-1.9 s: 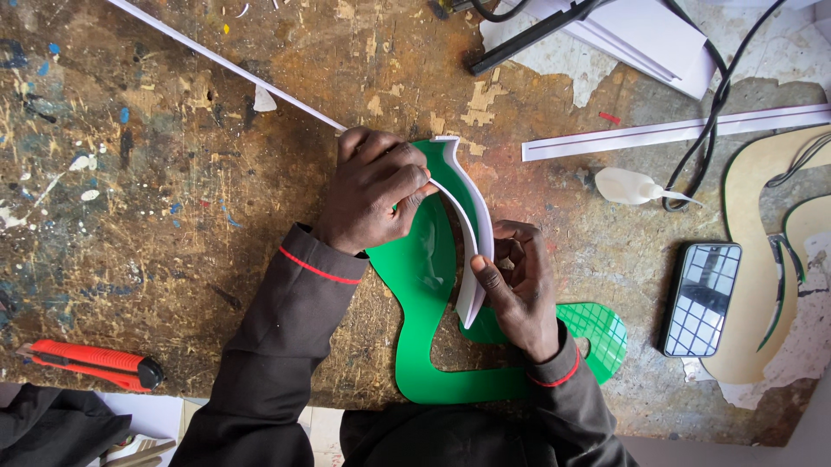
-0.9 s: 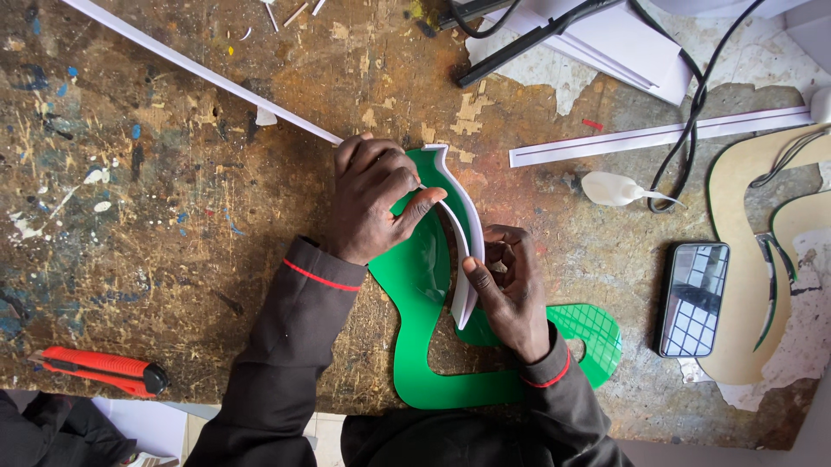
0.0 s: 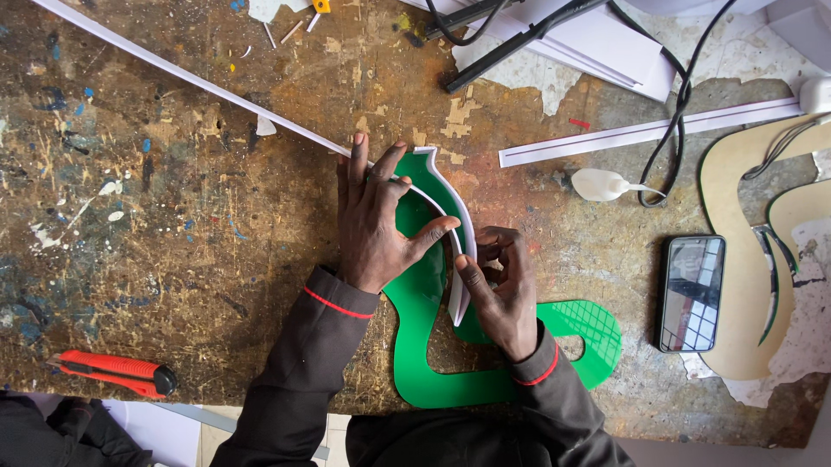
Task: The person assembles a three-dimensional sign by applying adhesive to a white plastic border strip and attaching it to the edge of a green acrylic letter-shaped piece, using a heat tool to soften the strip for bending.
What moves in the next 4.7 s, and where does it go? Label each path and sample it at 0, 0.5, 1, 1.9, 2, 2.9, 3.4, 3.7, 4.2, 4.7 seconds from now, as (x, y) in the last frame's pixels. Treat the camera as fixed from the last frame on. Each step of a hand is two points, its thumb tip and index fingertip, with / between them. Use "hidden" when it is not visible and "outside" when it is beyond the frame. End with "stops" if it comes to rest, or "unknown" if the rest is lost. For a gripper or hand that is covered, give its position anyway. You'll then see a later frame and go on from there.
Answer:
long white plastic border strip: (293, 127) (297, 127) (301, 126) (317, 126) (317, 125) (332, 121) (333, 124) (337, 122) (339, 123) (346, 124)
small translucent glue bottle: (600, 184) (600, 184) (569, 202) (489, 245) (489, 245) (485, 245) (486, 246) (494, 256) (492, 251) (497, 263)
left hand: (460, 221)/(410, 185) (457, 221)/(410, 185) (456, 220)/(411, 186) (453, 224)/(409, 172) (453, 223)/(409, 175) (453, 222)/(412, 164) (451, 223)/(413, 168) (451, 222)/(415, 168) (450, 223)/(414, 170) (450, 222)/(416, 176)
right hand: (459, 260)/(480, 242) (572, 213)/(642, 197) (558, 207)/(585, 159) (484, 243)/(492, 231) (487, 244)/(492, 231) (500, 258)/(492, 235) (505, 256)/(492, 239) (512, 266)/(497, 252) (508, 257)/(493, 248) (520, 275)/(498, 261)

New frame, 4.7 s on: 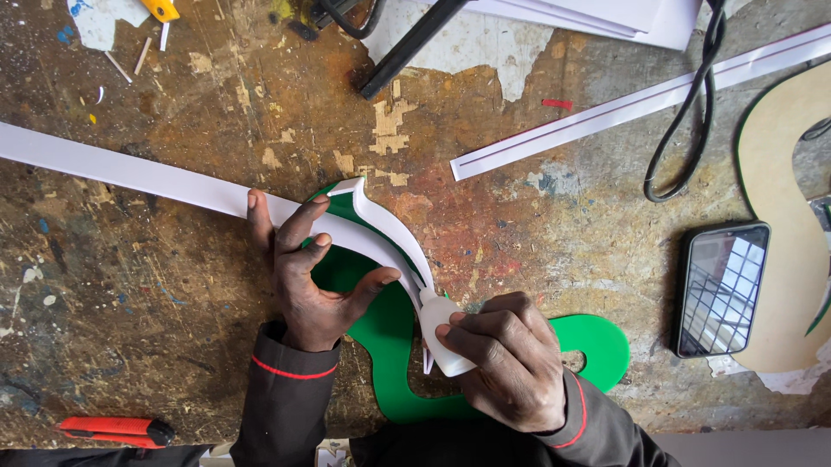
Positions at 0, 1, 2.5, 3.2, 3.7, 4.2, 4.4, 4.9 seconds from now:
long white plastic border strip: (218, 196) (201, 194) (211, 188) (206, 204) (182, 208) (181, 204) (179, 220) (180, 225)
small translucent glue bottle: (445, 333) (425, 294) (610, 191) (609, 184) stops
left hand: (392, 273)/(328, 242) (394, 275)/(319, 238) (391, 275)/(318, 231) (328, 250)/(326, 244) (327, 241)/(332, 244) stops
right hand: (473, 351)/(444, 335) (429, 305)/(423, 290) (585, 185)/(621, 175) (457, 306)/(460, 291) (392, 299)/(381, 271) stops

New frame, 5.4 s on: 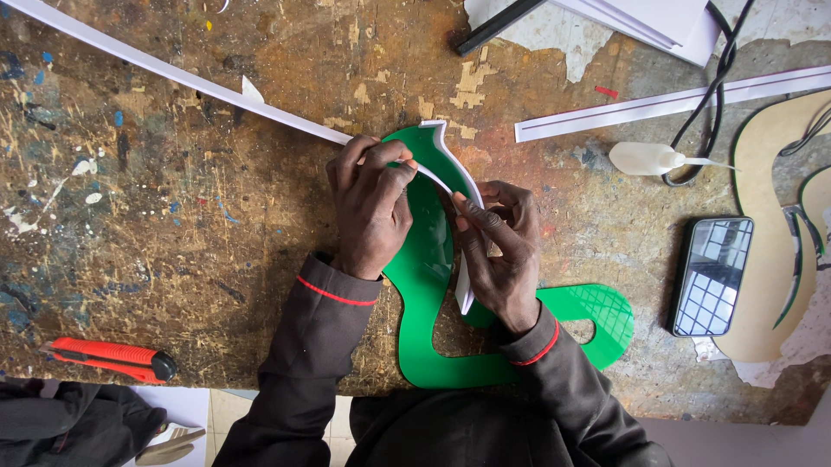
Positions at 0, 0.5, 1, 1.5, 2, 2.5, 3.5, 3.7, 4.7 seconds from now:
green acrylic letter-shaped piece: (425, 278) (425, 278) (425, 278) (425, 278) (424, 284) (439, 274) (448, 284) stops
long white plastic border strip: (292, 121) (296, 121) (294, 121) (279, 120) (285, 131) (271, 135) (274, 140) (276, 140) (291, 128)
left hand: (408, 162)/(414, 173) (409, 165)/(413, 176) (436, 173)/(422, 158) (431, 173)/(427, 172) (433, 174)/(426, 175) (427, 164)/(422, 162) (431, 165)/(421, 151) (434, 166)/(412, 151) (439, 162)/(413, 156)
right hand: (463, 219)/(458, 193) (465, 216)/(457, 192) (464, 217)/(455, 193) (490, 251)/(485, 213) (535, 304)/(557, 273) (552, 283)/(566, 246) (556, 270)/(571, 234) stops

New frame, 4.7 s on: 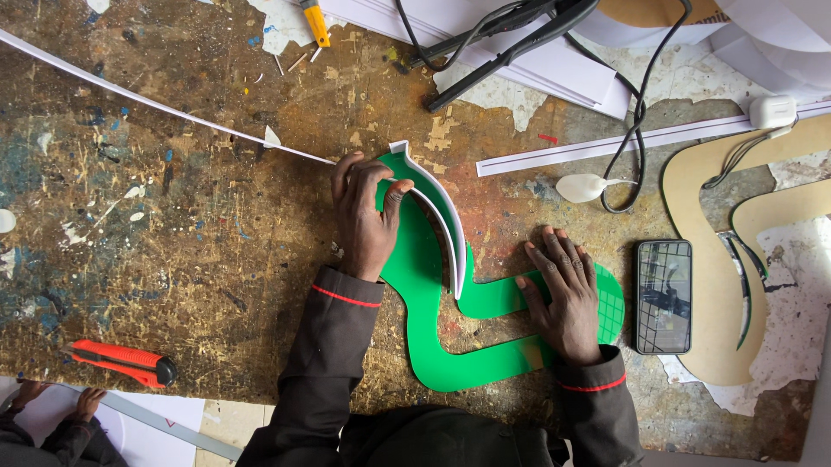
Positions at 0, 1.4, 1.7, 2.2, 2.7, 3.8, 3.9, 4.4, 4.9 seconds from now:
right hand: (517, 278)/(527, 246) (518, 277)/(527, 246) (517, 278)/(526, 247) (464, 226)/(453, 209) (407, 182)/(415, 165) (413, 185)/(419, 165) (414, 183)/(419, 164) (446, 246)/(457, 205) (486, 297)/(499, 267)

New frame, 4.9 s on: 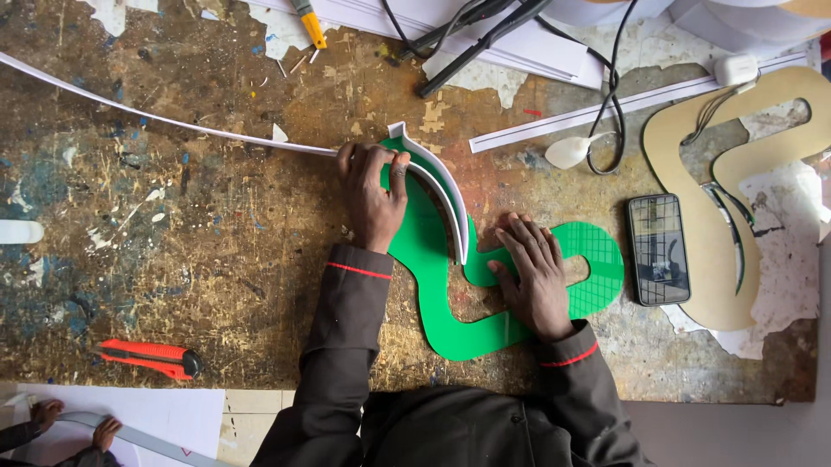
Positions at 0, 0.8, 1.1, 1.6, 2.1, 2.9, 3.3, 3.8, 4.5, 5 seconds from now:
green acrylic letter-shaped piece: (431, 263) (440, 259) (450, 252) (450, 250) (453, 239) (477, 227) (482, 223) (484, 224) (479, 221) (471, 222)
long white plastic border strip: (299, 148) (301, 151) (301, 155) (295, 159) (298, 159) (299, 169) (306, 172) (306, 171) (289, 173) (284, 174)
small translucent glue bottle: (567, 152) (567, 152) (567, 152) (567, 152) (567, 152) (566, 137) (591, 133) (651, 74) (657, 57) (657, 57)
black corded flat-iron heat tool: (500, 19) (500, 19) (500, 19) (500, 19) (500, 19) (500, 19) (500, 19) (500, 19) outside outside
left hand: (407, 153)/(396, 163) (403, 151)/(395, 159) (402, 147)/(395, 157) (388, 157)/(391, 150) (382, 168)/(394, 148) (385, 154)/(401, 145) (389, 149)/(405, 145) (389, 145)/(405, 146) (380, 153)/(403, 143) (376, 165)/(399, 147)
right hand: (489, 262)/(498, 233) (528, 245)/(541, 212) (535, 230)/(545, 194) (536, 224)/(549, 191) (510, 230)/(515, 202) (559, 159)/(598, 126) (572, 139)/(588, 116) (644, 70)/(664, 60) outside (548, 4)/outside

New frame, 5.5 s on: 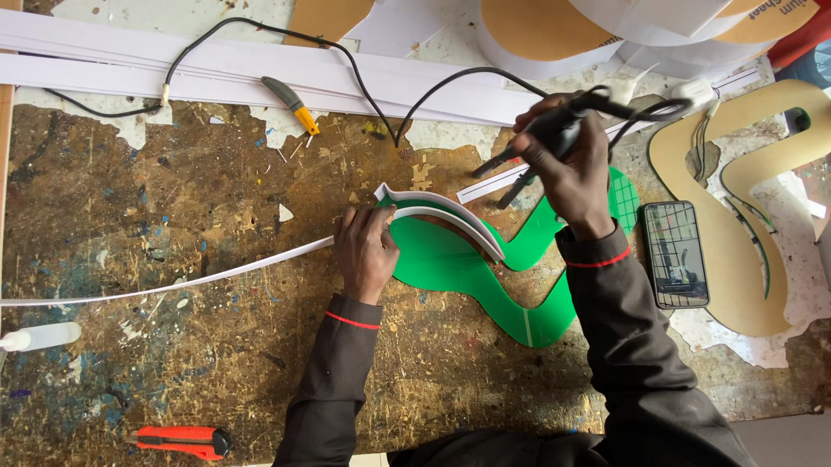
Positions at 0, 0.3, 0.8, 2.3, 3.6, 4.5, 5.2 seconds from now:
green acrylic letter-shaped piece: (471, 271) (472, 272) (471, 273) (455, 265) (417, 245) (413, 246) (409, 241)
black corded flat-iron heat tool: (552, 134) (557, 138) (558, 151) (458, 219) (494, 251) (478, 256) (471, 253)
right hand: (509, 139)/(531, 109) (534, 150)/(551, 98) (516, 201)/(527, 160) (429, 216)/(402, 182) (403, 233)/(408, 175) (395, 235)/(396, 180) (394, 235)/(395, 179)

